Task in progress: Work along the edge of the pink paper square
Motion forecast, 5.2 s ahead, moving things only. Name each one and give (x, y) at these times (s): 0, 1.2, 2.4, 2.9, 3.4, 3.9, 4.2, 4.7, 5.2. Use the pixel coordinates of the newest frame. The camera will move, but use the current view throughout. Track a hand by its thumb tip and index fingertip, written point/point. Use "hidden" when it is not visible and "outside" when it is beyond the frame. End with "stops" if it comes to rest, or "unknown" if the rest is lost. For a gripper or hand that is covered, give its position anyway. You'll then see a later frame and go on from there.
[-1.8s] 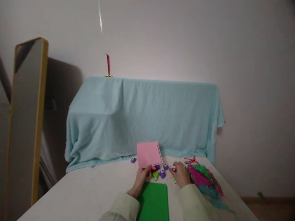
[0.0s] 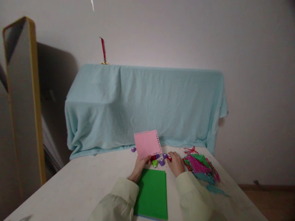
pink paper square with punched edges: (147, 144) (150, 144) (151, 145) (152, 146) (153, 146) stops
left hand: (151, 156)/(150, 162) (153, 156)/(152, 162) (153, 157)/(152, 163) (154, 158)/(153, 163) (154, 156)/(152, 164) (153, 156)/(154, 161) (155, 157)/(156, 163) stops
right hand: (169, 159)/(168, 155) (164, 154)/(162, 151) (163, 155)/(163, 151) (160, 157)/(161, 153) (163, 156)/(163, 153) (167, 153)/(166, 150) (167, 151)/(168, 149) (165, 152)/(164, 154) (167, 151)/(166, 153)

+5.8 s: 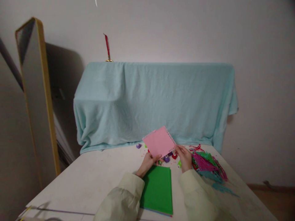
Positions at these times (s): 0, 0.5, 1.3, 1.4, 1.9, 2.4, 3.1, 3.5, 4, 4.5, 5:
right hand: (177, 147)/(176, 146) (177, 147)/(177, 146) (178, 147)/(177, 146) (178, 147)/(177, 146) (178, 147)/(177, 146) (178, 146)/(177, 146) (178, 147)/(177, 146) (178, 147)/(177, 146) (178, 146)/(177, 146) (175, 147)/(174, 145) (167, 152)/(167, 154)

